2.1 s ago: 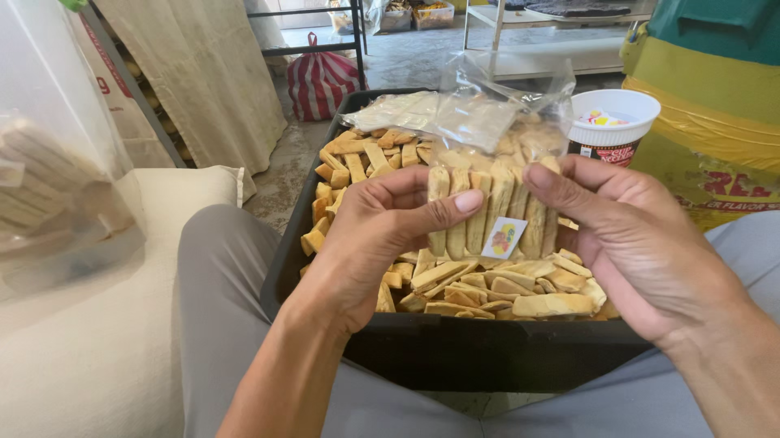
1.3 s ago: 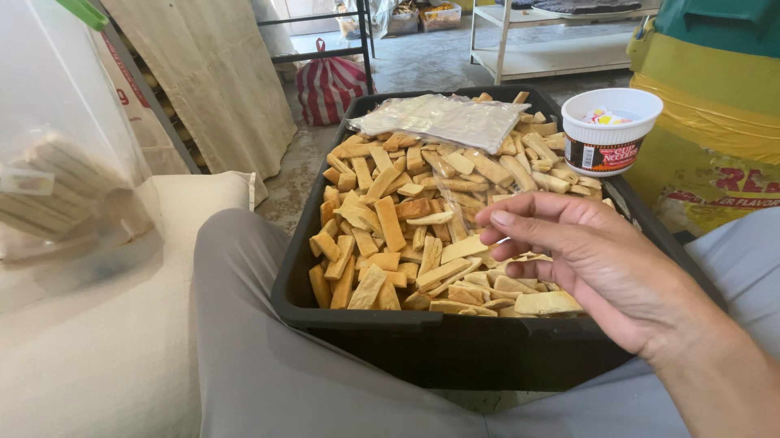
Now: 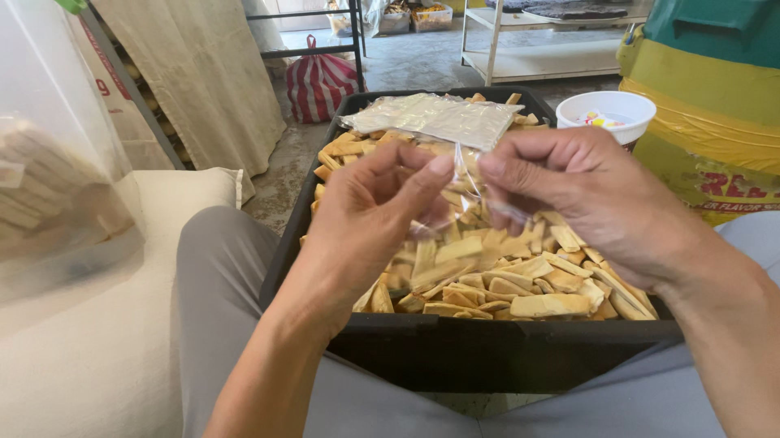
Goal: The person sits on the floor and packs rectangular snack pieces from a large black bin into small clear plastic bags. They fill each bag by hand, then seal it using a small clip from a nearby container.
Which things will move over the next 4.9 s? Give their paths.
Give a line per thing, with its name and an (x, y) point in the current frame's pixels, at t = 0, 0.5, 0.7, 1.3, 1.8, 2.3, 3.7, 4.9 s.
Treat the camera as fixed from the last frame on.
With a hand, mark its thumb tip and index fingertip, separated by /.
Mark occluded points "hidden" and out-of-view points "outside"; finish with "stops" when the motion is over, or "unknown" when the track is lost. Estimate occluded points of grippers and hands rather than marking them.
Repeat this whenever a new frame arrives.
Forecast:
small clear plastic bag: (461, 213) (451, 266) (461, 280) (488, 223) (485, 240) (495, 292) (500, 111) (404, 102)
left hand: (441, 165)/(445, 183) (438, 154)/(430, 197) (438, 174)/(435, 205) (417, 134)/(434, 210) (432, 164)/(425, 253) (466, 217)/(415, 296) (408, 150)/(431, 151) (348, 142)/(361, 132)
right hand: (484, 155)/(487, 209) (454, 179)/(461, 203) (476, 164)/(479, 196) (496, 151)/(481, 167) (524, 175)/(550, 235) (526, 241)/(549, 296) (462, 154)/(444, 138) (484, 131)/(472, 118)

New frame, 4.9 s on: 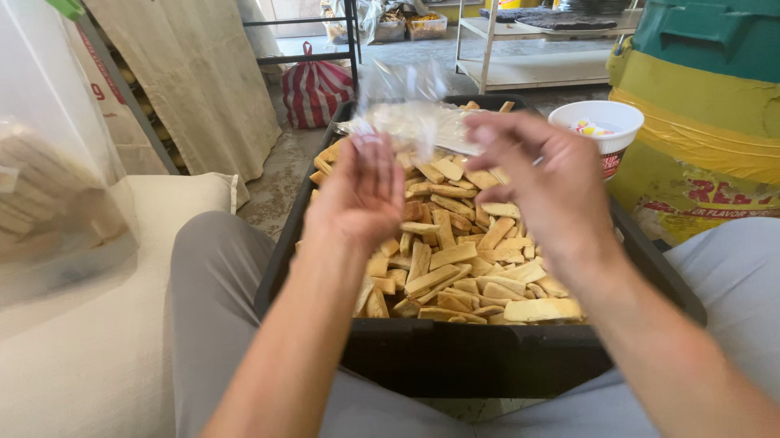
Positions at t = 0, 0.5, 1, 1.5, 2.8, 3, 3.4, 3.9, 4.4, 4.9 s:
small clear plastic bag: (400, 109) (371, 183) (359, 197) (373, 193) (420, 182) (430, 178) (461, 161) (363, 154) (363, 162) (349, 159)
pale rectangular biscuit: (505, 182) (505, 182) (505, 182) (513, 173) hidden hidden (443, 198) (352, 203) (354, 215) (343, 212)
left hand: (344, 148)/(357, 138) (326, 174)/(341, 164) (351, 200)/(354, 189) (369, 214)/(371, 197) (378, 185)/(420, 173) (381, 179)/(429, 175) (409, 174)/(453, 164) (323, 197)/(353, 170) (327, 210)/(353, 185) (321, 208)/(344, 183)
right hand: (478, 139)/(466, 125) (488, 248)/(496, 219) (525, 202)/(520, 189) (511, 196)/(533, 186) (425, 242)/(414, 208) (434, 228)/(418, 194) (481, 154)/(465, 117) (436, 209)/(431, 169) (487, 212)/(471, 204) (411, 216)/(422, 205)

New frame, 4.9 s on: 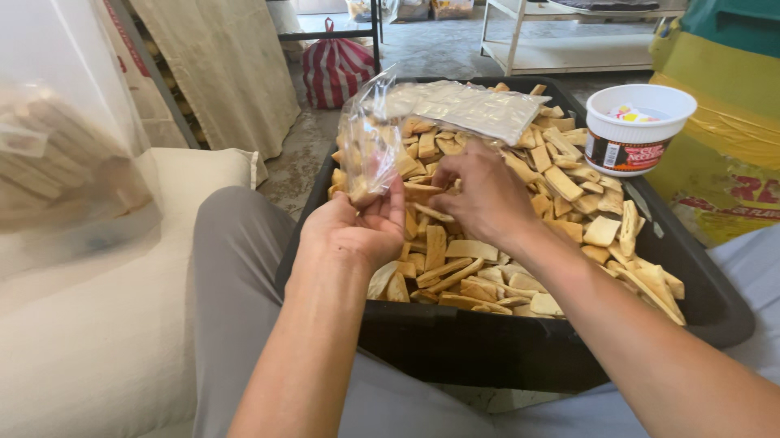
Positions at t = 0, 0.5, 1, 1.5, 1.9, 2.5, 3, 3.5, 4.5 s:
small clear plastic bag: (370, 140) (429, 138) (479, 135) (334, 114) (361, 123) (442, 101) (401, 121) (341, 117) (458, 79)
pale rectangular biscuit: (362, 193) (399, 182) (444, 177) (323, 176) (349, 181) (426, 158) (379, 162) (320, 173) (437, 141)
browned rectangular biscuit: (423, 190) (476, 119) (449, 158) (320, 156) (347, 163) (425, 141) (381, 145) (321, 156) (441, 120)
golden rectangular biscuit: hidden hidden hidden hidden (415, 203) (435, 114) (381, 127) (319, 140) (438, 100)
left hand: (340, 189)/(364, 164) (361, 171)/(401, 152) (413, 140)/(442, 145) (290, 160)/(316, 150) (318, 167)/(341, 160) (388, 129)/(419, 127) (350, 128)/(369, 131) (285, 137)/(307, 137) (408, 99)/(429, 102)
right hand: (431, 201)/(442, 190) (501, 126)/(511, 105) (475, 164)/(461, 139) (409, 199)/(404, 176) (403, 202)/(407, 173) (446, 124)/(461, 89) (463, 108)/(447, 84) (379, 245)/(373, 220) (451, 80)/(462, 47)

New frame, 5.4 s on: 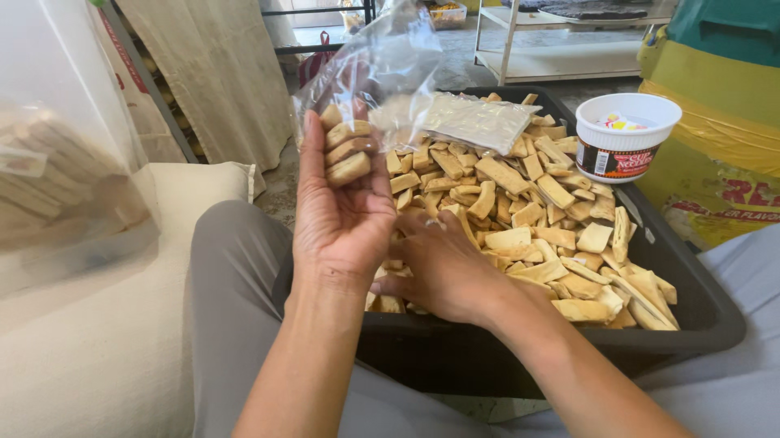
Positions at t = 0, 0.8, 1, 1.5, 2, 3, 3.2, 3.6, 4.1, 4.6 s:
small clear plastic bag: (368, 100) (345, 103) (341, 103) (352, 113) (363, 121) (369, 121) (370, 124) (389, 121) (462, 125) (467, 130)
pale rectangular biscuit: (349, 169) (329, 175) (325, 177) (333, 185) (344, 188) (352, 186) (352, 188) (371, 187) (438, 190) (448, 188)
browned rectangular biscuit: (349, 150) (329, 156) (326, 157) (334, 165) (346, 170) (353, 167) (353, 168) (373, 169) (444, 172) (455, 170)
golden rectangular biscuit: (347, 133) (326, 139) (323, 142) (331, 150) (342, 154) (351, 151) (352, 154) (370, 153) (448, 154) (459, 150)
golden rectangular biscuit: (329, 118) (311, 125) (308, 127) (320, 134) (333, 139) (340, 137) (341, 139) (359, 137) (446, 132) (455, 128)
wide rectangular biscuit: hidden hidden hidden (452, 189) (533, 159) (506, 156) (514, 148) (485, 78) (446, 105) (442, 108)
left hand: (305, 120)/(326, 119) (288, 129)/(312, 127) (282, 131)/(307, 130) (295, 139)/(315, 140) (308, 139)/(326, 143) (316, 138)/(331, 142) (317, 141)/(330, 146) (337, 139)/(350, 141) (414, 130)/(431, 130) (421, 123)/(443, 124)
right hand: (376, 286)/(380, 254) (384, 305)/(397, 274) (394, 305)/(414, 283) (463, 192)/(464, 182) (541, 159)/(533, 159) (523, 154)/(507, 143) (531, 143)/(525, 129) (514, 81)/(522, 72) (470, 108)/(476, 74) (494, 89)/(468, 72)

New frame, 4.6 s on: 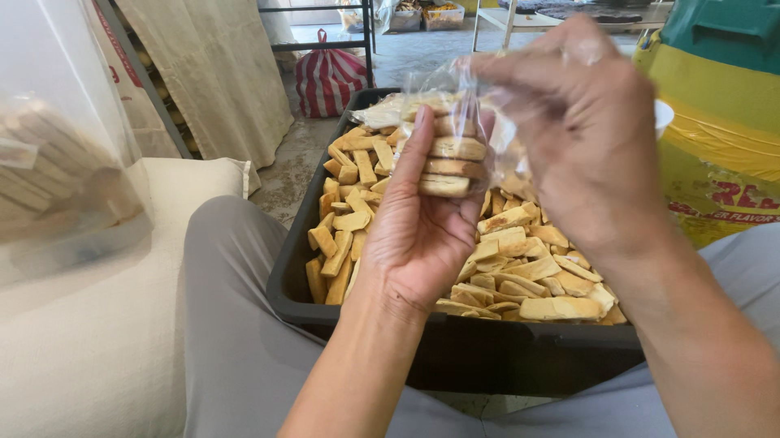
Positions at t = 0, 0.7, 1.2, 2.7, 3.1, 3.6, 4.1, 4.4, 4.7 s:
small clear plastic bag: (463, 128) (393, 117) (365, 125) (433, 99) (487, 98) (457, 112) (467, 109) (491, 96) (497, 96)
pale rectangular biscuit: (444, 186) (369, 183) (350, 189) (410, 177) (444, 186) (430, 174) (437, 164) (450, 152) (460, 157)
browned rectangular biscuit: (451, 168) (371, 166) (350, 172) (413, 157) (448, 166) (431, 154) (444, 145) (459, 133) (471, 138)
golden rectangular biscuit: (455, 148) (371, 148) (349, 155) (413, 139) (449, 145) (433, 134) (452, 125) (469, 116) (481, 121)
golden rectangular biscuit: (451, 127) (365, 131) (344, 140) (408, 119) (445, 123) (433, 111) (455, 102) (463, 85) (470, 85)
wide rectangular biscuit: (439, 106) (354, 115) (334, 124) (398, 99) (434, 103) (428, 89) (456, 76) (469, 58) (479, 62)
toasted rectangular biscuit: (503, 220) (503, 220) (497, 221) (448, 43) (436, 70) (428, 66) (458, 54) (480, 34) (489, 36)
left hand: (418, 120)/(440, 122) (324, 129)/(347, 131) (309, 134)/(329, 138) (360, 119)/(390, 116) (398, 118)/(428, 116) (396, 99)/(417, 103) (434, 78)/(440, 91) (455, 91)/(449, 88) (467, 98)/(455, 95)
right hand: (490, 88)/(465, 70) (536, 113)/(527, 104) (513, 216)/(519, 205) (502, 66)/(507, 41) (478, 65)/(477, 49) (465, 103)/(479, 110) (480, 104)/(471, 107) (497, 90)/(492, 95) (508, 92)/(506, 100)

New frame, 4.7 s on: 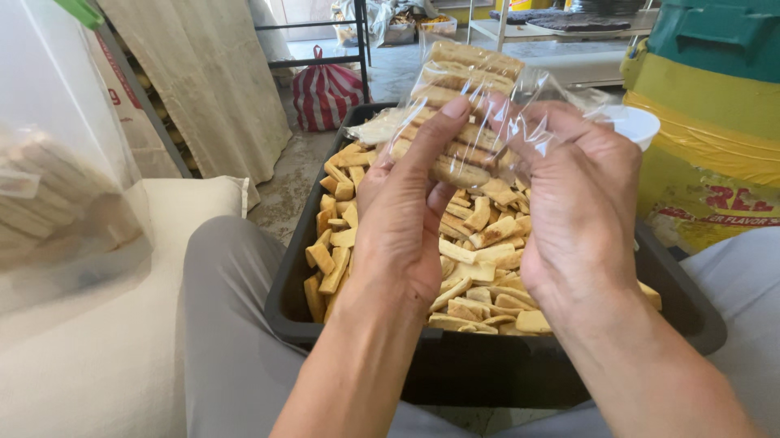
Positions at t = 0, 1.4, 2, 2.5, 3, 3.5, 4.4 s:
small clear plastic bag: (487, 112) (371, 134) (348, 146) (353, 142) (354, 140) (359, 145) (410, 144)
pale rectangular biscuit: (453, 172) (344, 190) (334, 202) (340, 198) (341, 198) (343, 200) (373, 196)
browned rectangular biscuit: (463, 153) (354, 168) (341, 175) (347, 174) (348, 174) (350, 176) (388, 175)
golden rectangular biscuit: (473, 136) (352, 154) (342, 162) (348, 160) (349, 160) (351, 162) (389, 161)
golden rectangular biscuit: (461, 102) (344, 140) (336, 148) (342, 147) (343, 147) (345, 148) (384, 145)
wide rectangular biscuit: (468, 80) (340, 128) (335, 137) (339, 135) (341, 135) (342, 136) (382, 132)
toasted rectangular biscuit: (475, 58) (351, 115) (345, 128) (349, 125) (351, 124) (352, 125) (391, 122)
pale rectangular biscuit: hidden (494, 232) (509, 213) hidden hidden hidden hidden
thin pale rectangular biscuit: hidden hidden (495, 253) (495, 253) (495, 256) (514, 185) (495, 110)
left hand: (457, 115)/(447, 112) (326, 147)/(334, 157) (315, 167)/(335, 177) (322, 165)/(338, 174) (321, 164)/(339, 175) (324, 166)/(340, 177) (357, 155)/(359, 162)
right hand: (497, 108)/(496, 116) (483, 239)/(492, 206) (502, 208)/(504, 209) (493, 236)/(497, 228) (493, 259)/(503, 256) (528, 187)/(527, 186) (530, 123)/(535, 103)

